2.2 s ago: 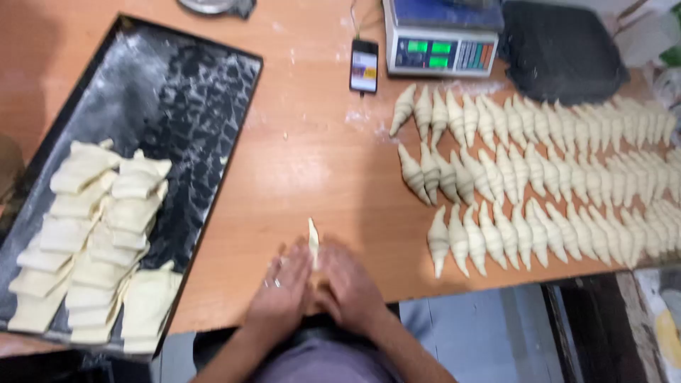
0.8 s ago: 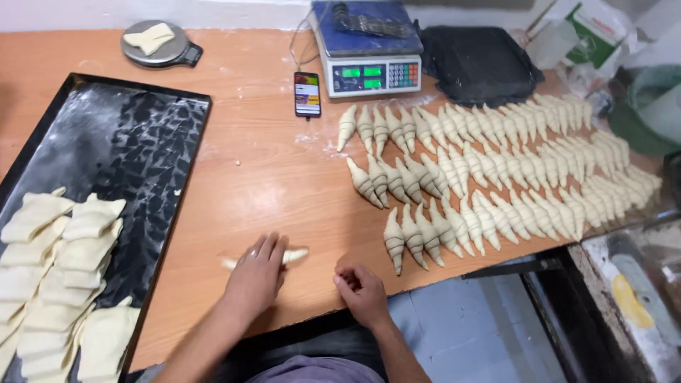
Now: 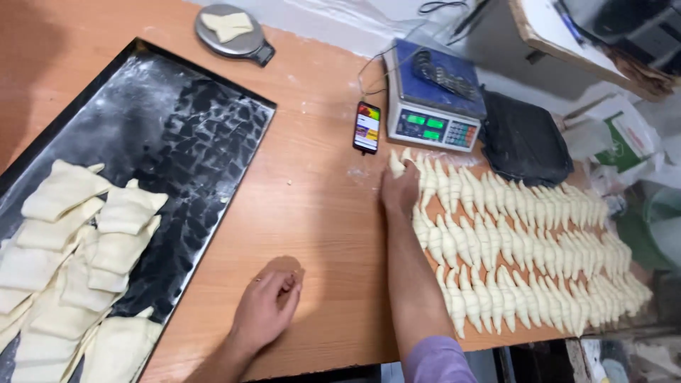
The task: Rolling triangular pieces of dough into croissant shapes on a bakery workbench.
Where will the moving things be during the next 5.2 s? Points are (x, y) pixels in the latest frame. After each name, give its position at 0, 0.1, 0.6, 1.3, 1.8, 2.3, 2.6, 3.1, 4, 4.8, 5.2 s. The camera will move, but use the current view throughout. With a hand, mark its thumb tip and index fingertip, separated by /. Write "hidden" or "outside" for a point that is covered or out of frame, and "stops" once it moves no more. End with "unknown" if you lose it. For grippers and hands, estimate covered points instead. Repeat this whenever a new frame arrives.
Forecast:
croissant dough piece: (398, 167) (391, 165) (401, 183) stops
croissant dough piece: (122, 349) (122, 349) (122, 349) (245, 282) (295, 294) (314, 312) (329, 320) (271, 289) (370, 354) (311, 277) (314, 274)
left hand: (298, 287)/(292, 280) (297, 284)/(290, 279) (305, 286)/(299, 285) (235, 298)/(263, 284) (275, 298)/(300, 294) (320, 302)/(325, 298) (363, 314)/(337, 317) (249, 253)/(231, 261) outside/(418, 364) (289, 345)/(296, 307) (313, 301)/(314, 266)
right hand: (386, 169)/(407, 160) (379, 172)/(400, 160) (153, 347)/(129, 338) (257, 289)/(255, 269) (296, 332)/(295, 313) (387, 297)/(372, 285) (326, 334)/(320, 338) (415, 316)/(406, 316) (422, 356)/(421, 340) (322, 355)/(335, 315) (316, 305)/(326, 281)

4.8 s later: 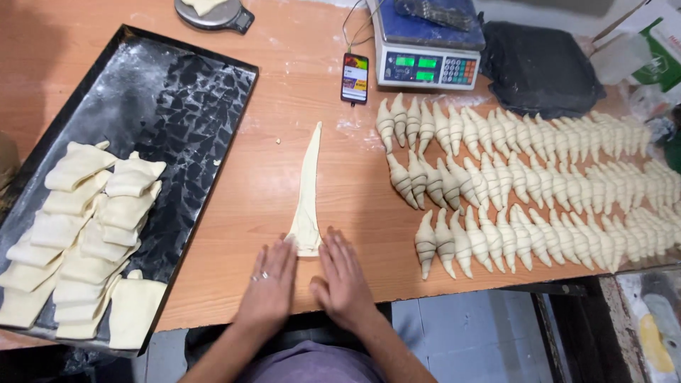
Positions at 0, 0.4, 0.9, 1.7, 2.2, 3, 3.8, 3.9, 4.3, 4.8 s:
croissant dough piece: (306, 218) (311, 216) (313, 213) (314, 225) (309, 240) (310, 247) (308, 254) (308, 246) (307, 262) (306, 231)
left hand: (286, 275)/(289, 242) (305, 236)/(304, 205) (314, 264)/(308, 223) (311, 249)/(301, 208) (294, 264)/(297, 234) (303, 279)/(297, 249) (307, 289)/(299, 250) (307, 270)/(295, 227) (296, 277)/(301, 252) (345, 219)/(320, 186)
right hand: (315, 280)/(323, 244) (308, 239)/(316, 217) (300, 267)/(319, 223) (306, 245)/(324, 206) (317, 267)/(319, 244) (307, 287)/(316, 250) (300, 284)/(313, 239) (300, 268)/(312, 223) (312, 265)/(317, 247) (353, 223)/(363, 213)

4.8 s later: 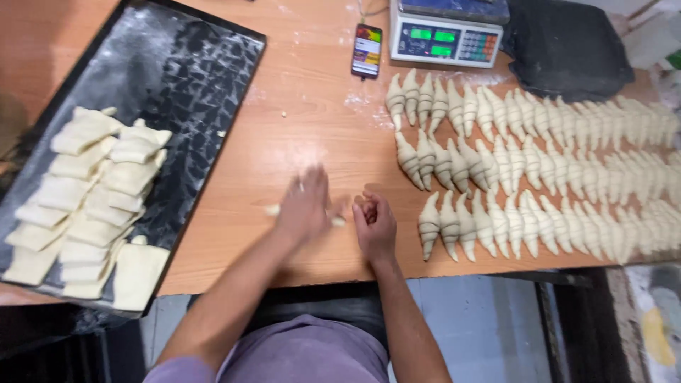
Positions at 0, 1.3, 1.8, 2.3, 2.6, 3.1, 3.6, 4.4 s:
croissant dough piece: (305, 215) (368, 82) (380, 104) stops
croissant dough piece: (138, 274) (138, 274) (148, 276) (229, 259) (275, 248) (294, 242) (303, 241) (315, 257)
left hand: (344, 204)/(319, 170) (254, 252)/(244, 236) (262, 264)/(261, 253) (175, 245)/(229, 229) (226, 238)/(277, 232) (270, 231)/(288, 232) (293, 222)/(308, 233) (331, 240)/(309, 237)
right hand: (353, 208)/(363, 199) (326, 106)/(342, 76) (145, 283)/(104, 290) (253, 274)/(231, 261) (268, 276)/(261, 248) (315, 233)/(309, 226) (312, 250)/(311, 242) (310, 282)/(307, 274)

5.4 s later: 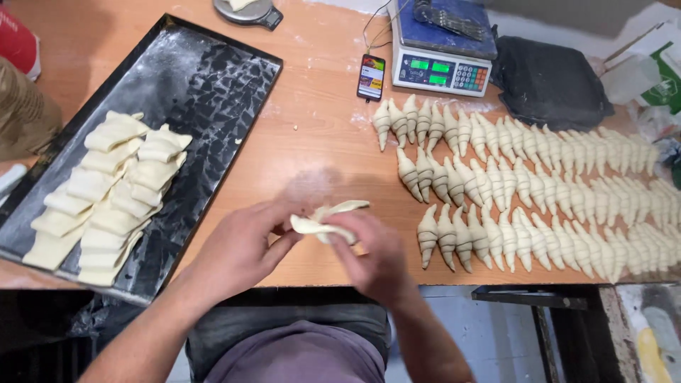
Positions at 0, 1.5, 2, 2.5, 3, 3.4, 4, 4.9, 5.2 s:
croissant dough piece: (322, 224) (321, 174) (315, 204) (316, 201) (319, 204) (316, 228) (315, 213) (317, 240) (321, 220)
left hand: (298, 238)/(308, 210) (315, 217)/(313, 176) (301, 248)/(308, 220) (311, 220)/(313, 202) (315, 234)/(310, 189) (307, 240)/(313, 224) (310, 225)/(311, 206) (304, 251)/(312, 231) (318, 245)/(316, 202)
right hand: (329, 241)/(327, 222) (310, 210)/(327, 173) (322, 246)/(324, 223) (316, 222)/(324, 202) (311, 228)/(331, 192) (322, 245)/(326, 227) (311, 230)/(323, 206) (322, 254)/(324, 232) (312, 242)/(330, 203)

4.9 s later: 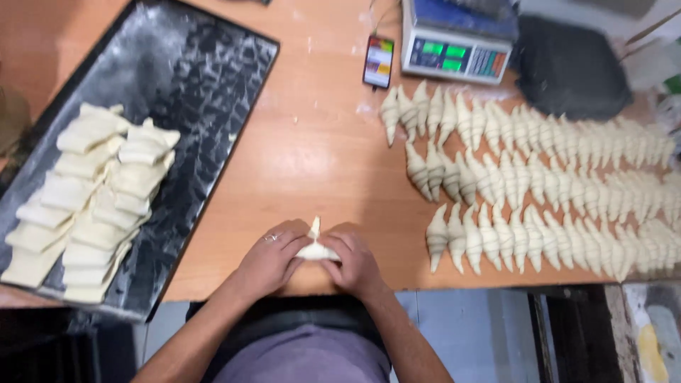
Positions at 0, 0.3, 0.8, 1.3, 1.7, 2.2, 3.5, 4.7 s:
croissant dough piece: (316, 251) (319, 233) (322, 259) (311, 215) (314, 245) (381, 135) (377, 115) (377, 115)
croissant dough piece: (148, 144) (148, 144) (148, 144) (148, 144) (148, 144) (148, 144) (152, 133) (303, 250)
left hand: (303, 260)/(310, 239) (318, 256)/(313, 210) (306, 271)/(309, 244) (349, 190)/(328, 162) (330, 256)/(326, 225) (283, 244)/(278, 228) (289, 240)/(283, 243) (274, 249)/(288, 244)
right hand: (322, 263)/(323, 239) (311, 253)/(329, 209) (321, 246)/(330, 233) (370, 221)/(371, 219) (365, 267)/(360, 259) (363, 142)/(378, 126) (154, 138)/(161, 119) (371, 232)/(364, 232)

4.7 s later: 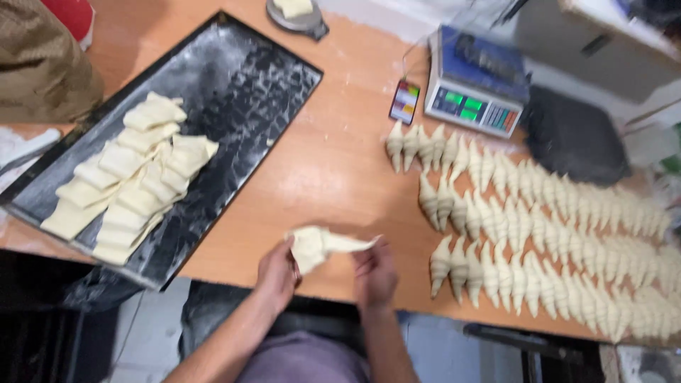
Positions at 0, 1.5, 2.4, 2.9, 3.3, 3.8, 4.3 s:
croissant dough piece: (317, 246) (348, 260) (403, 155) (331, 210) (336, 216) (334, 221) (329, 229)
left hand: (291, 239)/(304, 238) (349, 284)/(364, 235) (391, 162)/(399, 151) (327, 280)/(327, 239) (328, 236)/(336, 223) (331, 243)/(329, 202) (316, 264)/(323, 240)
right hand: (383, 240)/(376, 239) (339, 289)/(356, 246) (428, 169)/(425, 158) (326, 271)/(339, 236) (344, 240)/(348, 224) (326, 241)/(347, 206) (332, 263)/(340, 239)

